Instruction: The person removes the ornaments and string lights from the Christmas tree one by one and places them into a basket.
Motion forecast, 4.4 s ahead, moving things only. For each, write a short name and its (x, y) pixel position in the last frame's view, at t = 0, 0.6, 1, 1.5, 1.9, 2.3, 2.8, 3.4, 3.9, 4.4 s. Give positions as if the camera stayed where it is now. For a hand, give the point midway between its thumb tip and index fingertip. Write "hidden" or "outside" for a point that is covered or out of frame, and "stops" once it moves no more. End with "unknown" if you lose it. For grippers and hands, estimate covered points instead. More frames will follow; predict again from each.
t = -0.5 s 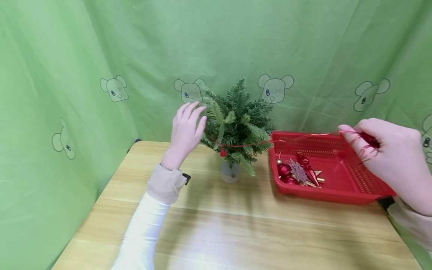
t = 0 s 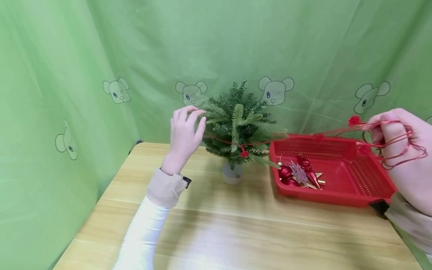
red string lights: (388, 140) (406, 125) (404, 123) (411, 135) (407, 161) (365, 194) (360, 190) (351, 146) (361, 146) (363, 139)
right hand: (381, 122) (420, 108) (423, 108) (426, 113) (397, 150) (340, 170) (353, 183) (353, 148) (359, 135) (369, 121)

